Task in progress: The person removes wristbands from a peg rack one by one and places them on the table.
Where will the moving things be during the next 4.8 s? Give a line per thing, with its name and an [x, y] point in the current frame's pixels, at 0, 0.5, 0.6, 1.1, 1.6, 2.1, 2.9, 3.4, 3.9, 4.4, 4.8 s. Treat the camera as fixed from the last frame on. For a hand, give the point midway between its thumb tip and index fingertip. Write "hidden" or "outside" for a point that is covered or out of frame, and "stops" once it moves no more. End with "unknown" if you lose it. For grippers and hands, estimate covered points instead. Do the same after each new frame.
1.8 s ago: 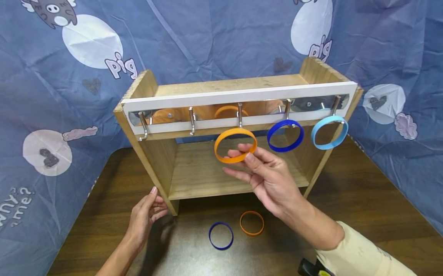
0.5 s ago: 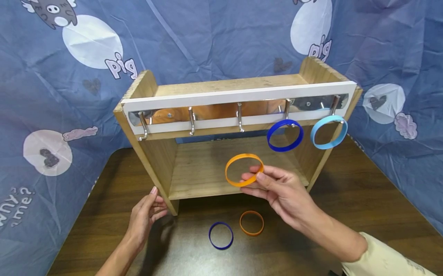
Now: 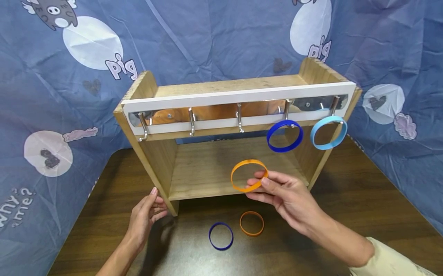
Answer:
orange wristband: [249, 176] [256, 182] [257, 184] [260, 199] [261, 202] [265, 204] [272, 205] [278, 208] [281, 213] [283, 216] [284, 216]
right hand: [254, 177] [260, 182] [261, 184] [263, 197] [265, 200] [269, 201] [275, 203] [279, 206] [281, 209] [282, 212] [283, 212]

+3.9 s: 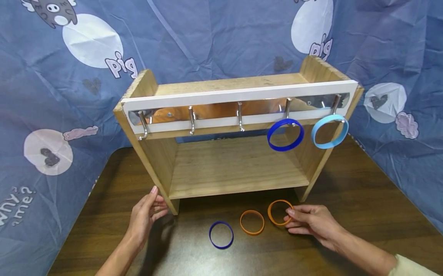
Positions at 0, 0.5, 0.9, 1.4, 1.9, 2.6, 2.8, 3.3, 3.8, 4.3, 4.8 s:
right hand: [281, 208] [283, 211] [284, 212] [283, 211] [286, 211] [285, 199] [285, 195] [284, 184] [282, 179] [283, 167] [281, 152]

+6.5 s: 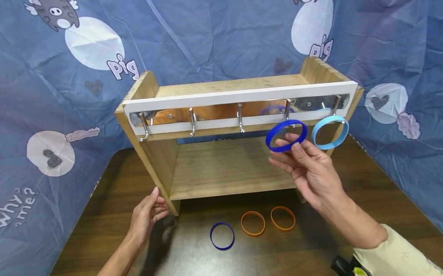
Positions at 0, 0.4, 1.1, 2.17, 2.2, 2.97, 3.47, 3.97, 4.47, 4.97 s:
dark blue wristband: [287, 136] [287, 137] [284, 153] [275, 183] [276, 184] [283, 193] [289, 197] [293, 205] [299, 209] [306, 211]
right hand: [285, 141] [285, 141] [284, 155] [278, 182] [279, 183] [286, 192] [292, 193] [294, 200] [302, 203] [308, 205]

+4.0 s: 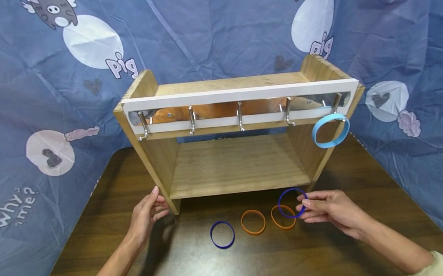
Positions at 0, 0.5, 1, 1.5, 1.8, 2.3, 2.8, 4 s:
dark blue wristband: [293, 203] [299, 208] [306, 209] [312, 212] stops
right hand: [294, 199] [302, 202] [309, 203] [311, 206] [311, 208] [316, 208] [317, 206] [323, 181]

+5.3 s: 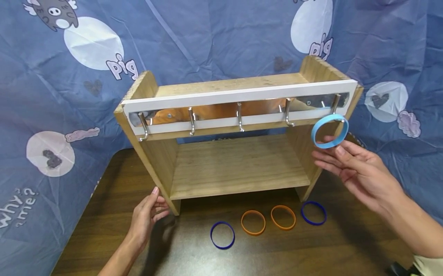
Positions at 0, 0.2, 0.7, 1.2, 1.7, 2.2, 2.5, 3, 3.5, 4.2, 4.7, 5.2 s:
light blue wristband: [330, 131] [331, 132] [332, 132] [336, 131] [340, 137] [335, 152] [332, 158] [326, 173] [329, 183] [339, 189] [338, 196] [339, 201]
right hand: [323, 145] [323, 142] [327, 140] [338, 133] [340, 141] [339, 150] [335, 156] [328, 170] [332, 179] [340, 185] [340, 190] [339, 196]

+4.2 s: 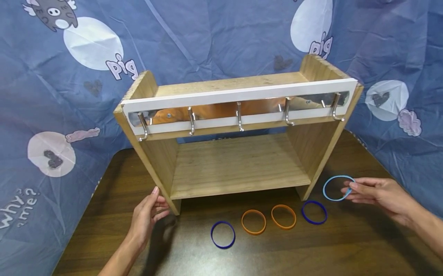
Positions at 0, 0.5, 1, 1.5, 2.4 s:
light blue wristband: [339, 188] [339, 195] [340, 200] [342, 204] [342, 204]
right hand: [340, 184] [340, 189] [340, 195] [340, 201] [342, 203]

